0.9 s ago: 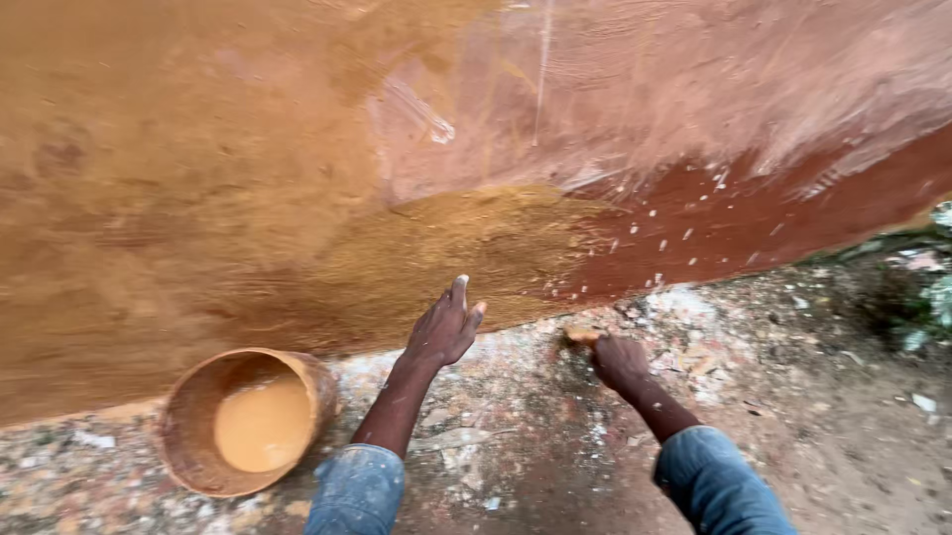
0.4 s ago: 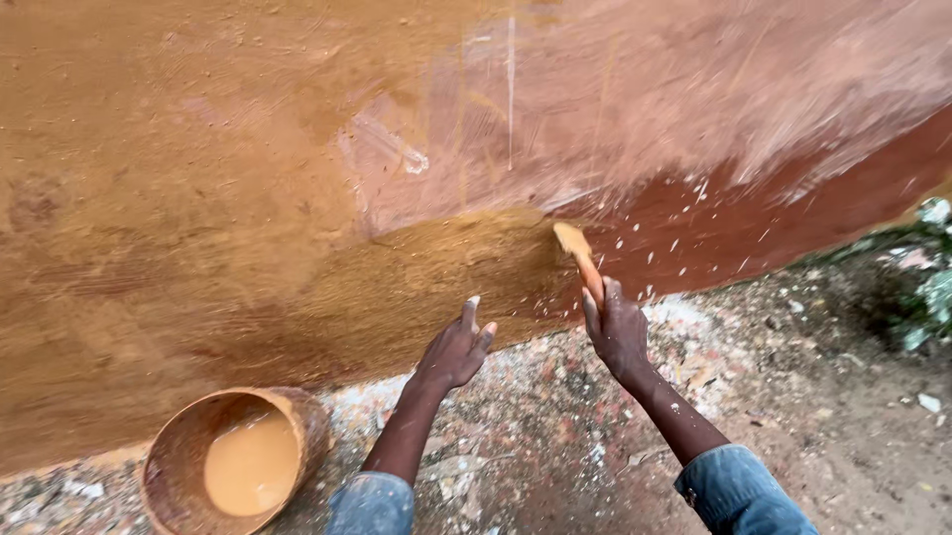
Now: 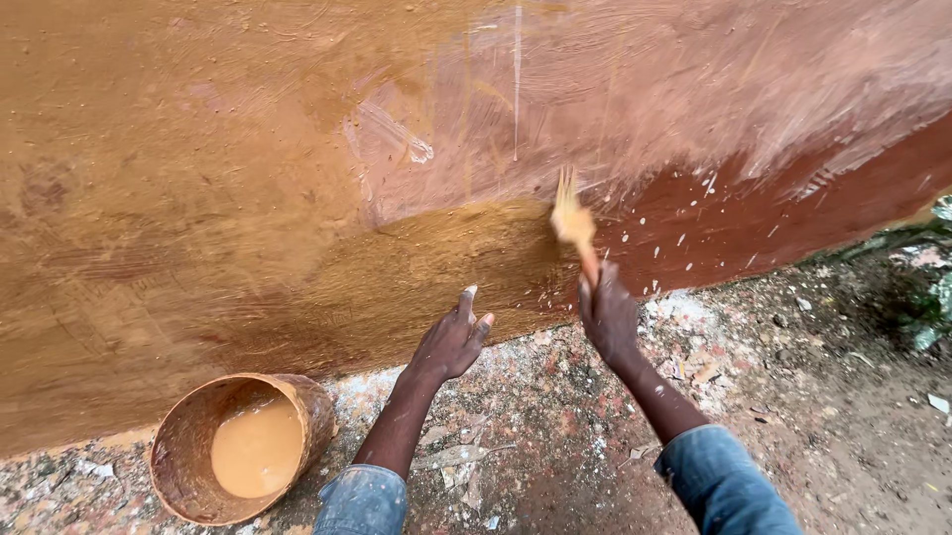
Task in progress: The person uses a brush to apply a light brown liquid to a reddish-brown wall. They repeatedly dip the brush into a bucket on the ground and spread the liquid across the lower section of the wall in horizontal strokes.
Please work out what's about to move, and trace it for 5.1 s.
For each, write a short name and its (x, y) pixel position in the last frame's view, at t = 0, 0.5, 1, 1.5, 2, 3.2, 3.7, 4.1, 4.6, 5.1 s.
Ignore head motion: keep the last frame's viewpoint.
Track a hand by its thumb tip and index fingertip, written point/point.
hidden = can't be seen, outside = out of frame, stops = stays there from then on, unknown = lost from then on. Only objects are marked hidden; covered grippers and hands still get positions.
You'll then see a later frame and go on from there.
paintbrush with orange handle: (577, 230) (533, 363) (354, 369) (246, 469) (218, 471) (601, 311) (501, 331) (498, 339) (621, 333) (467, 353)
left hand: (490, 317)/(466, 285) (459, 325)/(438, 295) (244, 308)/(226, 299) (143, 414)/(124, 416) (109, 347)/(102, 343) (473, 296)/(458, 285) (473, 296)/(458, 285) (490, 296)/(475, 283) (473, 295)/(461, 282) (461, 303)/(436, 271)
right hand: (586, 277)/(597, 272) (541, 375)/(549, 375) (390, 375)/(408, 372) (280, 471)/(284, 469) (242, 474)/(276, 468) (604, 334)/(600, 346) (525, 343)/(518, 344) (526, 347)/(515, 347) (621, 355)/(624, 371) (495, 363)/(489, 360)

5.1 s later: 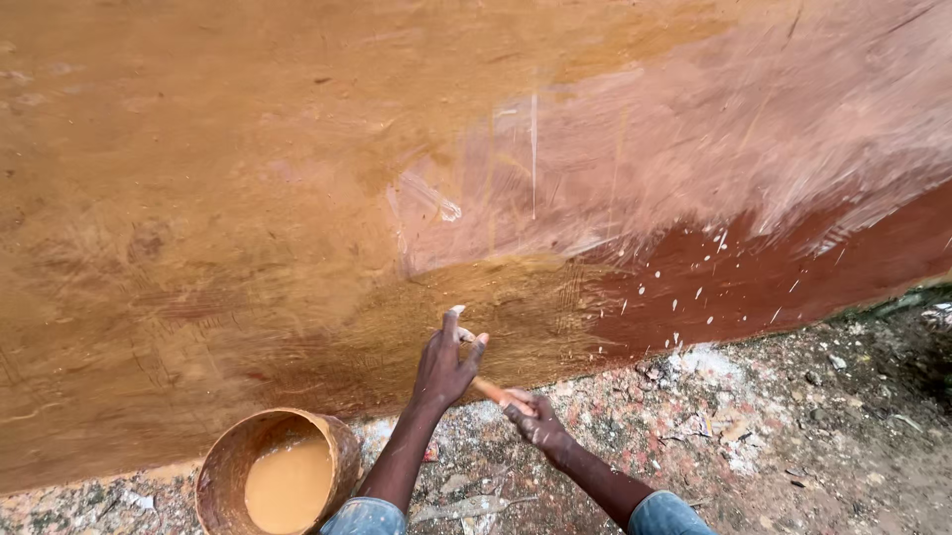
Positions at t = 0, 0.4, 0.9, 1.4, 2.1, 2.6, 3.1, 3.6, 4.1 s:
paintbrush with orange handle: (488, 388) (528, 326) (411, 316) (552, 301) (414, 342) (301, 405) (284, 490) (353, 363) (409, 212)
left hand: (484, 338)/(461, 308) (449, 309)/(420, 278) (337, 283)/(293, 265) (346, 310)/(315, 287) (263, 344)/(234, 330) (167, 415)/(146, 410) (108, 416)/(112, 421) (188, 348)/(114, 354) (268, 259)/(217, 239)
right hand: (515, 398)/(509, 397) (544, 359)/(538, 360) (437, 358)/(429, 351) (543, 324)/(535, 325) (428, 374)/(432, 356) (344, 427)/(344, 398) (297, 478)/(286, 472) (374, 369)/(376, 356) (457, 241)/(458, 203)

